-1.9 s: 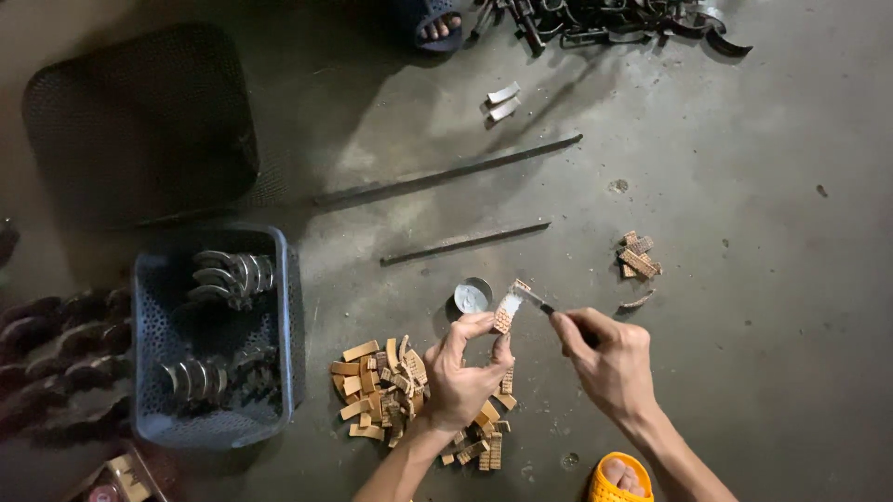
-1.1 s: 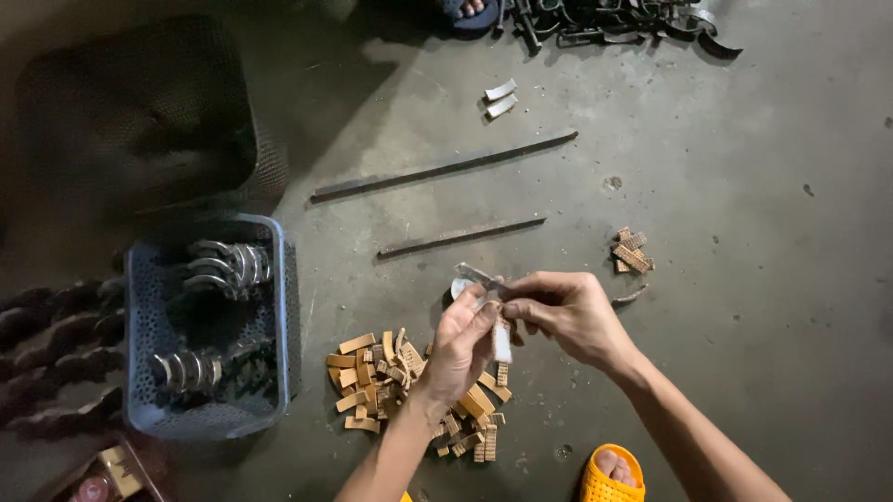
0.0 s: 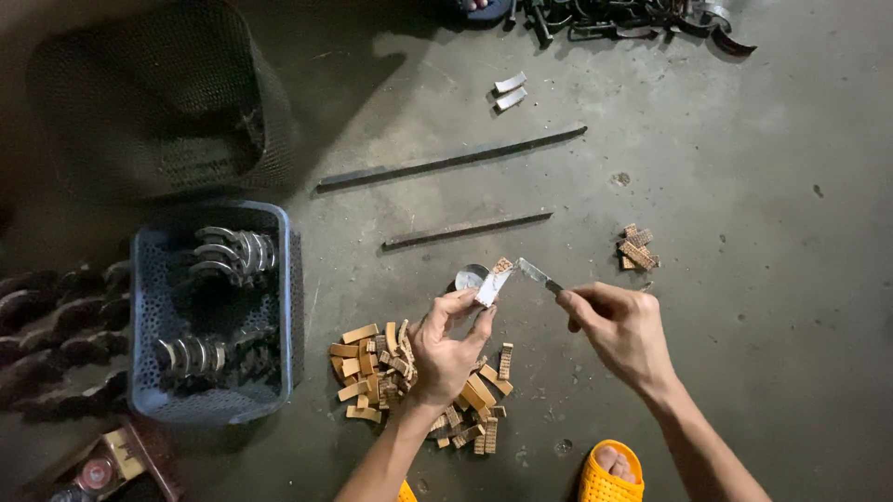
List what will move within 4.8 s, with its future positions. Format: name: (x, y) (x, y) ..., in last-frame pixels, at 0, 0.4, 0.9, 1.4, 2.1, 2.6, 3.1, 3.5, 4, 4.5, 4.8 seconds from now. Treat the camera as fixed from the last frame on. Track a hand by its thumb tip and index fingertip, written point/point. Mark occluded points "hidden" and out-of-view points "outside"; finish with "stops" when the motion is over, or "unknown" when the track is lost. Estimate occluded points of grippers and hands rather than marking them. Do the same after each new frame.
small spreading knife with dark handle: (550, 284) (541, 285) (536, 368) (501, 407) (505, 304) (492, 308) (497, 297) (497, 310) (519, 294) (533, 381) (532, 364)
curved tan brake lining piece: (494, 282) (505, 288) (497, 206) (477, 113) (499, 113) stops
curved metal brake shoe: hidden hidden hidden hidden hidden hidden hidden hidden (266, 380) (453, 374) (457, 381)
left hand: (495, 310)/(476, 299) (504, 309)/(490, 299) (488, 218)/(486, 207) (506, 119)/(496, 104) (479, 336)/(447, 282) (472, 318)/(452, 267) (272, 381)/(275, 366) (257, 351)/(250, 375) (286, 406)/(289, 378) (504, 408)/(493, 398) (505, 413)/(495, 399)
right hand: (563, 298)/(562, 309) (554, 297)/(552, 314) (547, 377)/(539, 387) (512, 420)/(511, 428) (519, 304)/(521, 311) (498, 311)/(508, 326) (505, 312)/(512, 306) (504, 320)/(505, 296) (532, 318)/(527, 314) (551, 392)/(545, 400) (548, 379)/(541, 377)

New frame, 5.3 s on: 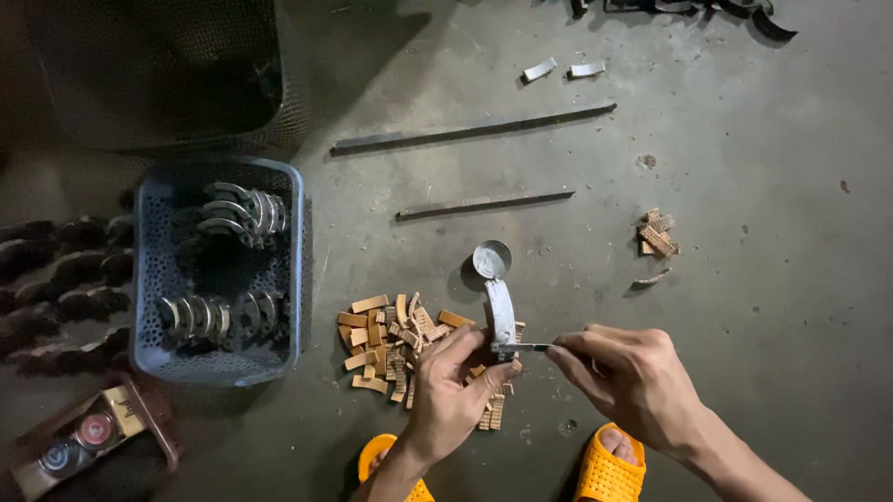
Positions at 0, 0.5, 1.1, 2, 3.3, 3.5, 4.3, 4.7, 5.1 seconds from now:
small spreading knife with dark handle: (540, 347) (548, 340) (568, 324) (587, 324) (419, 278) (399, 285) (401, 351) (425, 343) (426, 353)
curved metal brake shoe: (501, 315) (513, 341) (508, 330) (574, 118) (570, 109) stops
curved metal brake shoe: (253, 312) (253, 312) (253, 312) hidden (219, 333) (226, 328) (311, 357) (339, 359) (346, 349)
left hand: (519, 370)/(512, 352) (509, 390)/(509, 372) (506, 388)/(508, 368) (570, 150)/(559, 155) (242, 349)/(238, 340) (249, 341)/(246, 326) (374, 382)/(374, 369) (395, 387)/(399, 374) (400, 381)/(397, 381)
right hand: (558, 358)/(556, 355) (563, 353)/(558, 353) (580, 344)/(576, 327) (588, 342)/(586, 334) (436, 289)/(431, 281) (417, 297)/(411, 285) (415, 360)/(413, 368) (437, 353)/(437, 353) (442, 362)/(444, 362)

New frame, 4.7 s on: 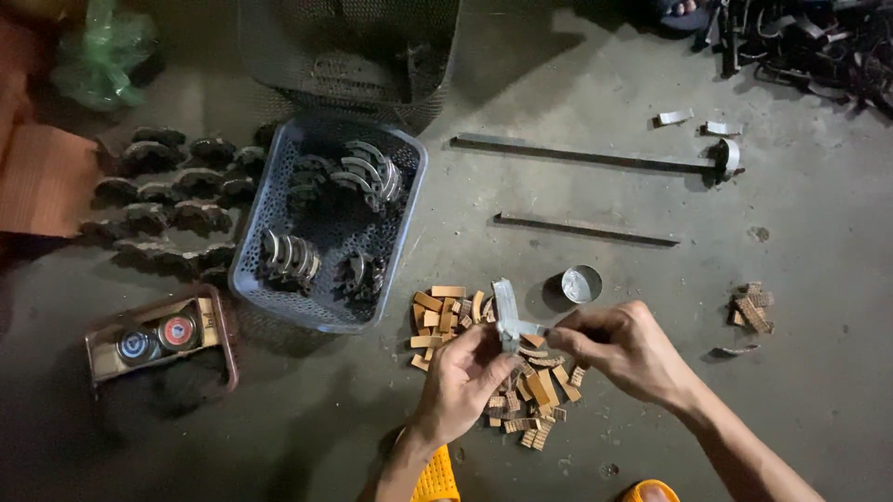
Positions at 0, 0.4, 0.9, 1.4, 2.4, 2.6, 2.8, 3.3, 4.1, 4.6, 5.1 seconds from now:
small spreading knife with dark handle: (541, 332) (551, 340) (557, 333) (572, 332) (648, 383) (645, 380) (633, 364) (593, 292) (635, 360) (635, 372) (631, 382)
curved metal brake shoe: (507, 314) (511, 307) (527, 323) (543, 345) (701, 160) (726, 164) stops
curved metal brake shoe: (356, 271) (356, 271) (356, 271) (356, 271) (356, 271) (356, 271) (356, 271) (343, 277) (560, 337) (585, 350) (594, 355)
left hand: (515, 362)/(517, 352) (518, 358)/(510, 358) (520, 365)/(510, 362) (524, 385)/(526, 377) (676, 192)/(670, 187) (671, 198)/(673, 193) (576, 248)/(582, 242) (342, 295)/(341, 271) (571, 389)/(569, 376) (593, 407)/(591, 381) (596, 406)/(586, 382)
right hand: (555, 344)/(549, 345) (567, 352)/(567, 354) (572, 346)/(570, 346) (587, 343)/(584, 356) (652, 396)/(635, 396) (650, 396)/(633, 396) (644, 381)/(630, 378) (603, 313)/(605, 305) (654, 379)/(639, 382) (649, 387)/(639, 387) (656, 400)/(653, 400)

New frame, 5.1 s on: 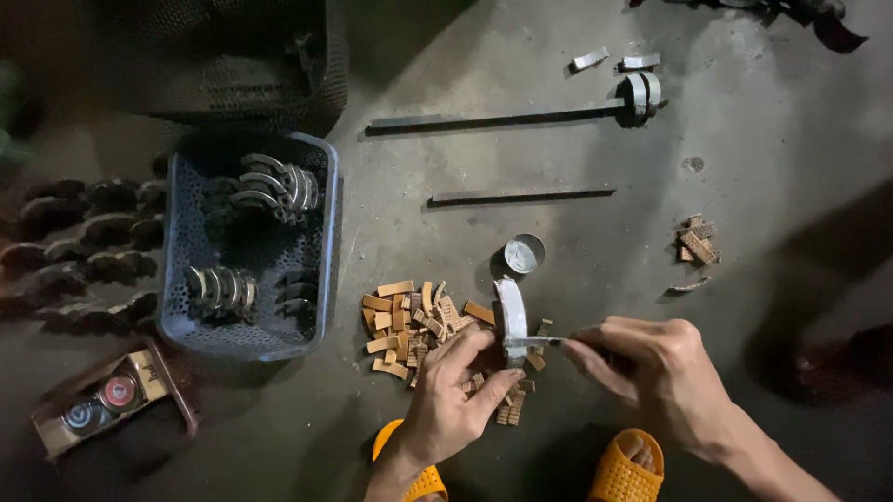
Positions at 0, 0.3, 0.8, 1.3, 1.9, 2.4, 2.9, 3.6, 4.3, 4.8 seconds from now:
small spreading knife with dark handle: (547, 340) (560, 329) (579, 325) (560, 357) (560, 343) (562, 338) (554, 365) (564, 349) (573, 341) (607, 312)
curved metal brake shoe: (512, 319) (525, 339) (522, 336) (510, 326) (506, 323) (517, 333) (513, 326) (511, 325) (536, 359) (518, 317)
left hand: (513, 372)/(501, 351) (517, 388)/(517, 365) (524, 386)/(522, 365) (516, 378)/(511, 362) (513, 374)/(502, 362) (517, 383)/(505, 361) (517, 377)/(511, 363) (512, 379)/(506, 355) (521, 403)/(516, 383) (516, 368)/(519, 347)
right hand: (572, 353)/(570, 353) (580, 347)/(573, 345) (597, 341)/(586, 346) (583, 378)/(579, 376) (580, 360)/(577, 360) (577, 354)/(572, 358) (575, 379)/(575, 376) (585, 370)/(581, 364) (590, 355)/(584, 362) (620, 331)/(608, 321)

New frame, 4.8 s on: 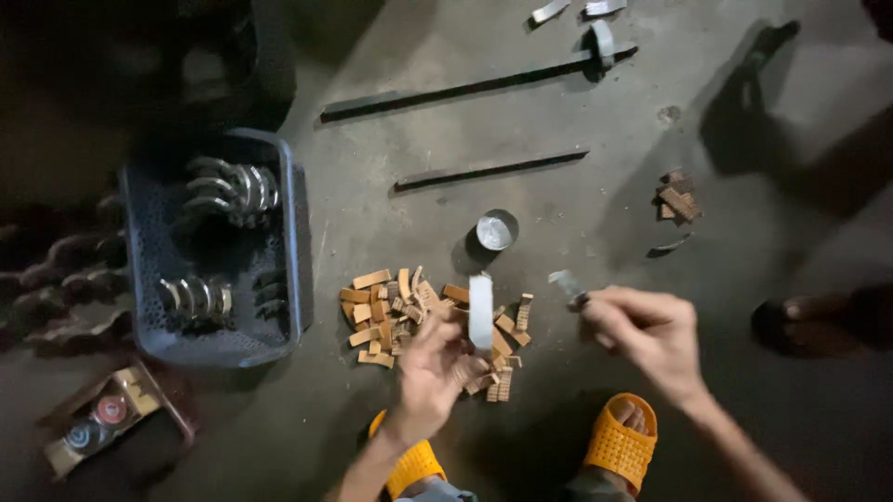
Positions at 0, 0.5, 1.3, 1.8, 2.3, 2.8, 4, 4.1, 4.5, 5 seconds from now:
small spreading knife with dark handle: (576, 296) (564, 345) (568, 336) (523, 259) (518, 252) (513, 257) (535, 261) (526, 260) (521, 252) (530, 263)
curved metal brake shoe: (480, 312) (549, 97) (583, 59) stops
curved metal brake shoe: hidden hidden hidden hidden hidden (249, 328) (397, 294) (415, 291) (437, 301) (434, 295)
left hand: (485, 362)/(487, 341) (542, 130)/(544, 122) (489, 245)/(469, 194) (515, 265)/(490, 212) (496, 284)/(456, 232) (252, 335)/(240, 330) (407, 319)/(412, 306) (426, 321)/(427, 306) (449, 328)/(449, 315) (449, 320)/(446, 316)
right hand: (590, 315)/(578, 305) (570, 360)/(560, 369) (570, 363)/(572, 335) (539, 258)/(546, 272) (525, 261)/(528, 278) (524, 266)/(532, 254) (548, 272)/(538, 270) (537, 267)/(531, 269) (538, 263)/(540, 264) (547, 275)/(550, 277)

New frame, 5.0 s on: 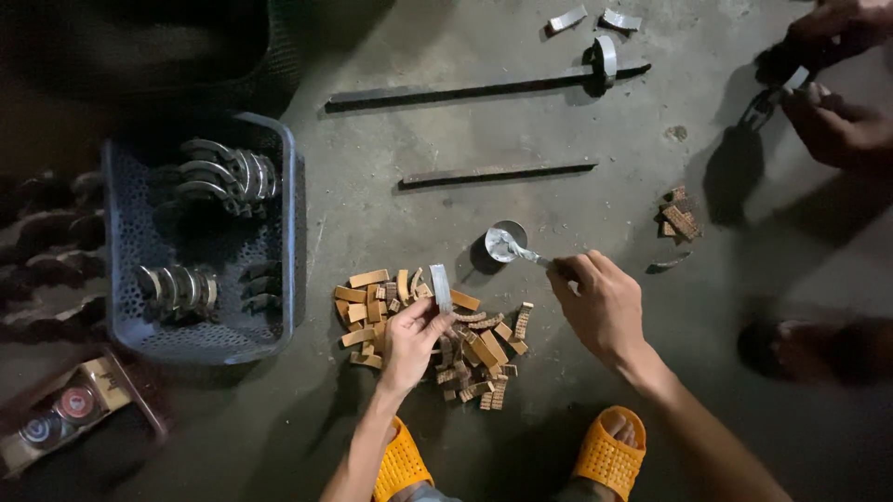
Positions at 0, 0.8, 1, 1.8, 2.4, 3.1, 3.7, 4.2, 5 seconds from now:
small spreading knife with dark handle: (541, 261) (537, 265) (545, 264) (532, 275) (539, 288) (535, 296) (537, 308) (542, 305) (609, 262)
curved metal brake shoe: (441, 289) (453, 278) (461, 264) (494, 248) (491, 268) (502, 277) (506, 283) (512, 302) (483, 278)
left hand: (456, 314)/(452, 310) (475, 304)/(462, 293) (474, 292)/(465, 282) (519, 280)/(510, 281) (508, 308)/(506, 292) (514, 317)/(515, 296) (516, 330)/(506, 308) (512, 346)/(507, 337) (482, 321)/(482, 311)
right hand: (558, 273)/(561, 275) (555, 274)/(548, 282) (557, 273)/(550, 281) (549, 284)/(544, 298) (558, 295)/(559, 313) (550, 300)/(549, 314) (557, 318)/(553, 315) (559, 318)/(560, 319) (620, 282)/(606, 281)

